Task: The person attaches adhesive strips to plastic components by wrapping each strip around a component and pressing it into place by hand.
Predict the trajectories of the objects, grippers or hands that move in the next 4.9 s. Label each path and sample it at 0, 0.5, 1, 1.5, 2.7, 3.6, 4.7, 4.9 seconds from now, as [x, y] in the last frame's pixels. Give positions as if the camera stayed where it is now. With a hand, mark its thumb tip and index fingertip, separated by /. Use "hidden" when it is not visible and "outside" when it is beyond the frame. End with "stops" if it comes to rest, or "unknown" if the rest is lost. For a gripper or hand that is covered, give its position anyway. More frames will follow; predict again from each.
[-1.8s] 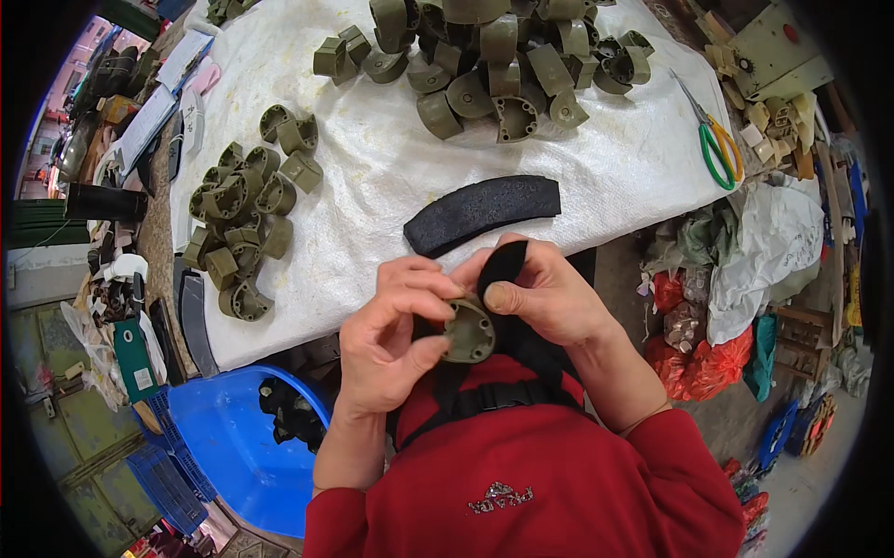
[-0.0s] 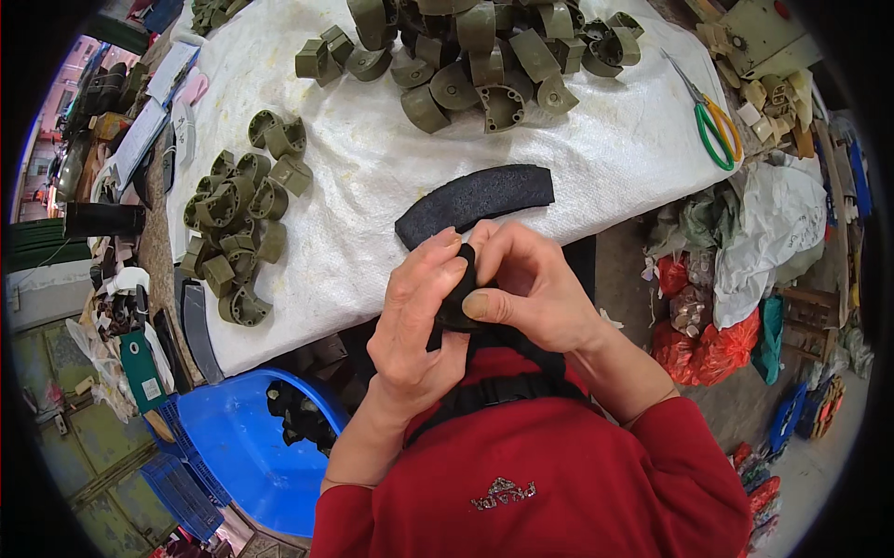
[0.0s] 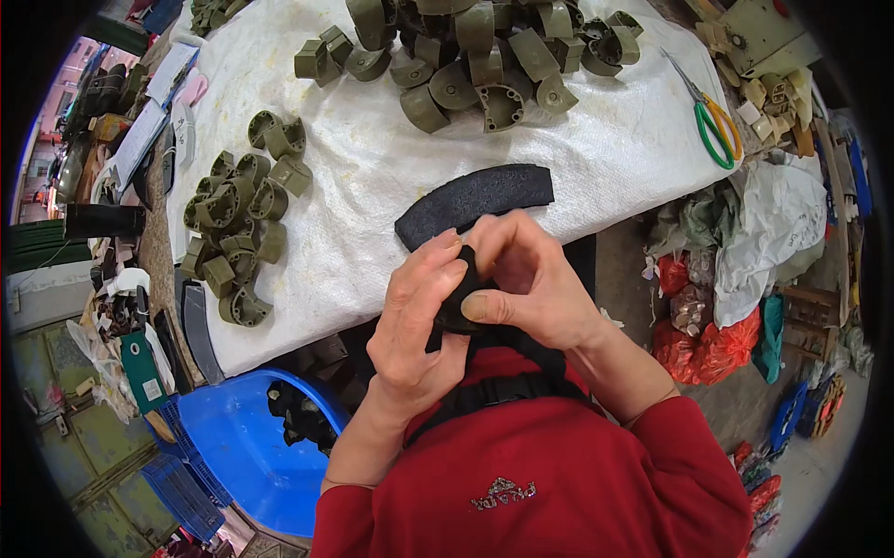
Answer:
olive green plastic heel block: [455, 300] [461, 314] [459, 288] [446, 294] [444, 281] [430, 256] [459, 294] [438, 285]
black adhesive fabric strip: [462, 283] [465, 308] [463, 258] [443, 274] [434, 263] [433, 277] [436, 293] [436, 268]
left hand: [461, 306]/[460, 268] [496, 355]/[463, 274] [463, 334]/[419, 224] [433, 296]/[419, 228] [433, 274]/[434, 218] [429, 282]/[412, 216] [474, 302]/[457, 240] [398, 267]/[434, 237]
right hand: [463, 313]/[470, 275] [495, 333]/[443, 249] [449, 299]/[423, 261] [443, 336]/[418, 268] [471, 289]/[422, 246] [441, 285]/[446, 211] [456, 257]/[423, 266] [443, 277]/[412, 253]

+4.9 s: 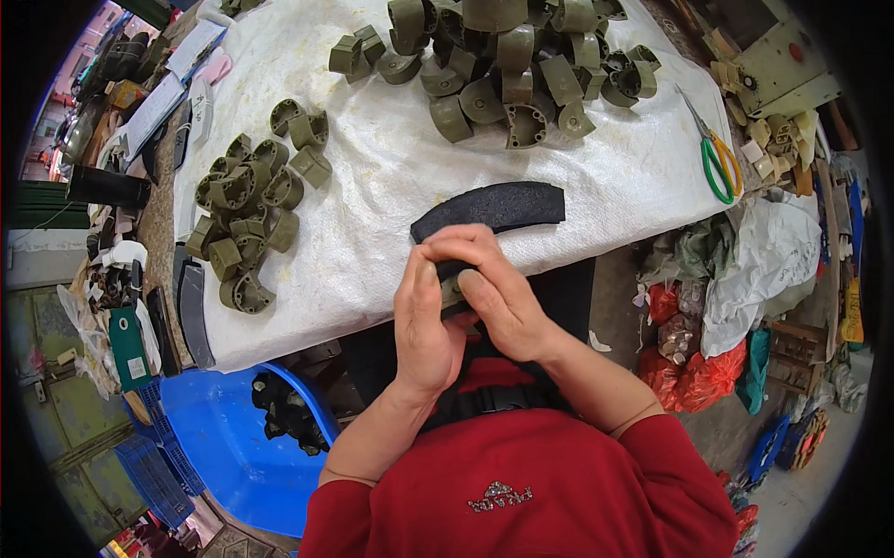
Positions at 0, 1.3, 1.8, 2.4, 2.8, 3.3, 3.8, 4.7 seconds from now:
olive green plastic heel block: [344, 54] [344, 54] [344, 54] [344, 54] [352, 53] [341, 115] [251, 145] hidden
olive green plastic heel block: [359, 67] [359, 67] [359, 67] [359, 67] [359, 67] [359, 67] [359, 67] [338, 60]
black adhesive fabric strip: hidden [474, 220] [455, 219] [651, 170] [613, 207] [601, 204] [558, 226] [561, 224]
left hand: [416, 267]/[453, 243] [264, 362]/[245, 348] [446, 260]/[454, 230] [411, 176]/[401, 127] [357, 64]/[340, 47] [342, 132]/[344, 100] [270, 169]/[268, 130] [349, 71]/[335, 58]
right hand: [459, 282]/[430, 255] [471, 230]/[468, 223] [470, 215]/[473, 211] [677, 150]/[651, 144] [609, 208]/[600, 186] [599, 213]/[604, 193] [556, 233]/[557, 220] [560, 228]/[561, 216]

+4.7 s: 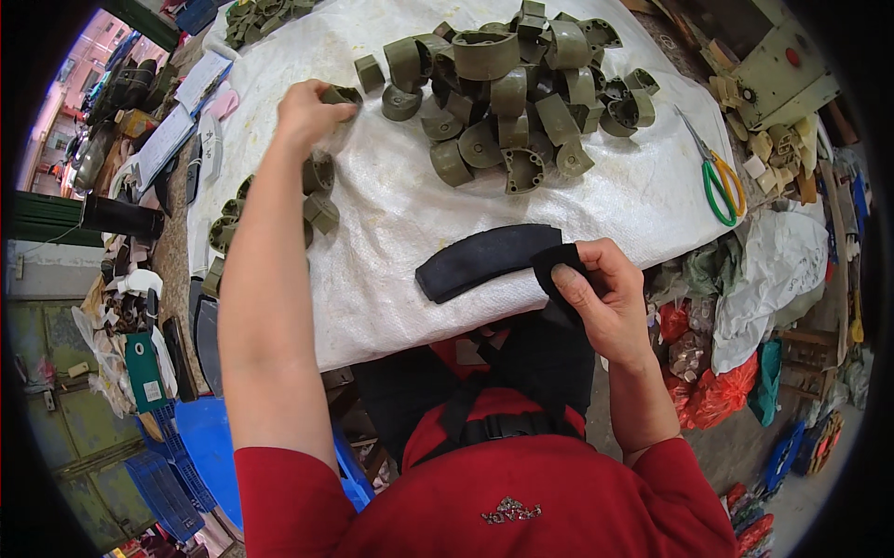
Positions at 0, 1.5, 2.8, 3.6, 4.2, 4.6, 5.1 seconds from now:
olive green plastic heel block: [339, 100] [438, 337] [432, 332] [444, 358] [454, 342] [460, 350] [457, 337]
black adhesive fabric strip: [557, 268] [490, 339] [484, 331] [502, 312] [522, 291] [512, 305] [500, 314]
left hand: [351, 112]/[337, 98] [451, 357]/[446, 320] [462, 347]/[438, 325] [460, 394]/[441, 370] [488, 370]/[456, 335] [489, 391]/[471, 323] [487, 351]/[459, 339]
right hand: [557, 272]/[558, 260] [478, 351]/[492, 335] [455, 421]/[457, 381] [490, 326]/[482, 312] [496, 318]/[488, 295] [497, 338]/[477, 304] [492, 320]/[504, 309]

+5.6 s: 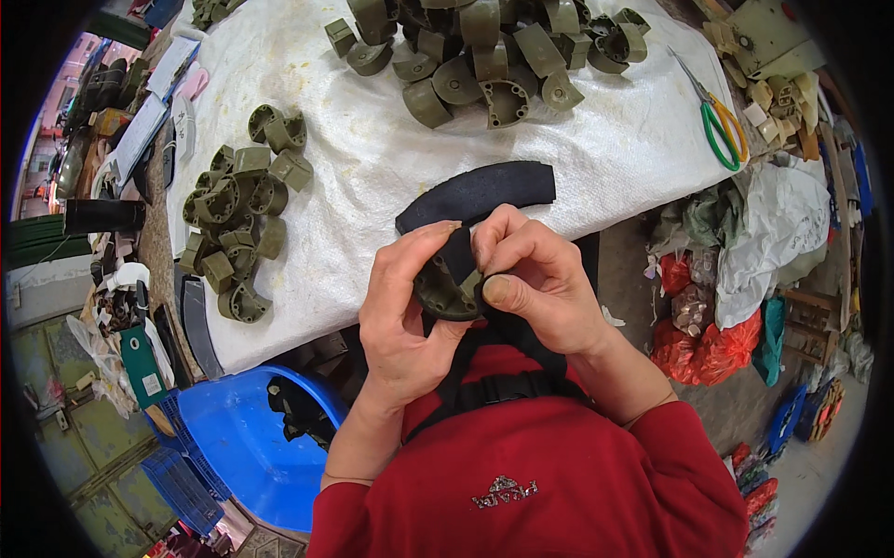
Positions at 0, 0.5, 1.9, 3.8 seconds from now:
olive green plastic heel block: [448, 285] [457, 297] [458, 295] [453, 236]
black adhesive fabric strip: [458, 255] [461, 284] [453, 274] [438, 213]
left hand: [478, 302]/[429, 227] [479, 301]/[458, 263] [448, 301]/[428, 223] [450, 264]/[430, 201]
right hand: [487, 291]/[494, 278] [471, 306]/[463, 246] [454, 345]/[419, 274] [472, 261]/[464, 202]

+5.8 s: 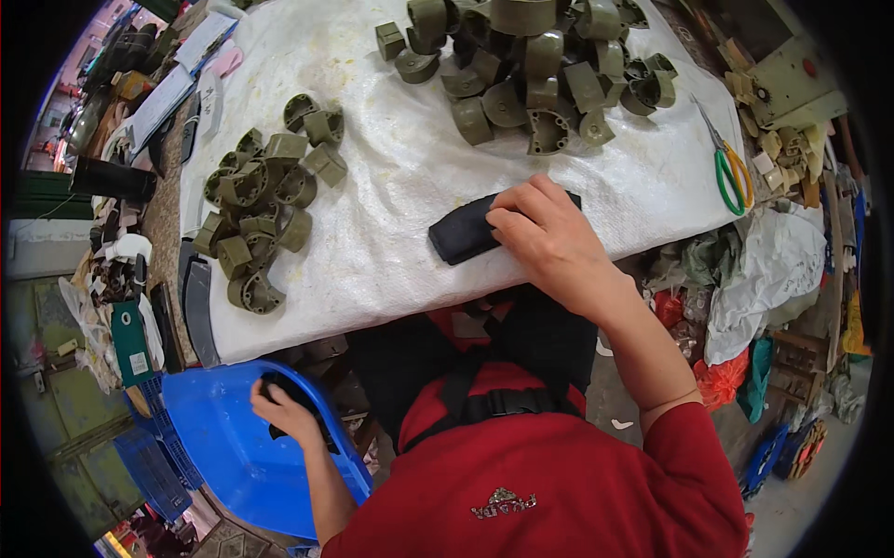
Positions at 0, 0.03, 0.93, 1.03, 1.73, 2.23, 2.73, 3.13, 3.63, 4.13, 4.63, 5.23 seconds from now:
olive green plastic heel block: [472, 121] [472, 121] [472, 121] [472, 121] [472, 121] [460, 116] [404, 139] [446, 258] [451, 307] [453, 298] [454, 298] [469, 322]
black adhesive fabric strip: [482, 227] [482, 227] [479, 226] [476, 225] [672, 183] [659, 200] [645, 210] [536, 269] [498, 310] [513, 291] [513, 293] [531, 261]
left hand: [272, 387]/[258, 377] [279, 389]/[263, 379] [444, 286]/[463, 259] [463, 271]/[481, 244] [453, 181]/[471, 161] [444, 140]/[472, 116] [394, 161]/[404, 127] [449, 275]/[428, 214] [443, 332]/[459, 285] [484, 312]/[470, 283] [480, 331]/[456, 301] [491, 368]/[463, 330]
right hand: [512, 236]/[502, 223] [512, 236]/[501, 224] [495, 226]/[495, 219] [495, 223]/[494, 217] [700, 169]/[682, 148] [664, 192]/[660, 160] [653, 201]/[635, 191] [531, 280]/[531, 263] [485, 322]/[507, 314] [493, 309]/[518, 280] [476, 357]/[468, 266] [503, 294]/[485, 275]

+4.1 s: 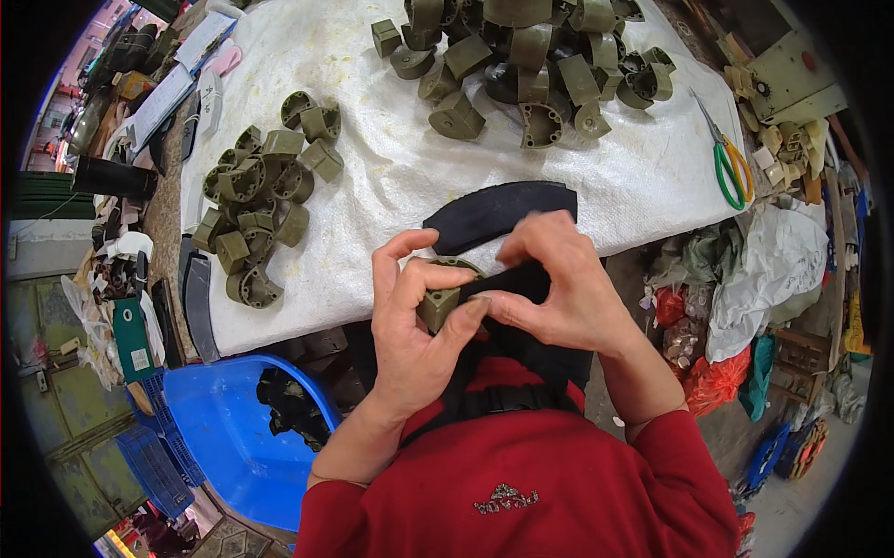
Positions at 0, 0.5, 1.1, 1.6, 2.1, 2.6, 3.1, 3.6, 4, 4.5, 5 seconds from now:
olive green plastic heel block: [446, 290] [445, 290] [461, 314] [465, 323] [473, 306] [479, 295] [488, 310] [515, 328] [492, 307] [486, 286] [488, 287]
black adhesive fabric strip: [506, 283] [506, 285] [523, 253] [520, 261] [525, 276] [520, 289] [498, 283] [514, 322] [513, 307] [486, 256] [459, 271]
left hand: [477, 305]/[463, 276] [472, 323]/[448, 293] [483, 361]/[456, 323] [484, 363]/[473, 308] [502, 333]/[467, 296] [514, 321]/[464, 288] [504, 323]/[487, 259] [517, 341]/[508, 288] [507, 360]/[506, 258] [506, 304]/[475, 225] [452, 298]/[469, 230]
right hand: [486, 302]/[511, 272] [469, 349]/[462, 259] [496, 286]/[478, 268] [509, 294]/[487, 269] [509, 289]/[516, 277] [514, 280]/[534, 276] [514, 322]/[520, 307] [524, 337]/[483, 252] [539, 307]/[486, 240] [490, 274]/[459, 248] [473, 326]/[468, 248]

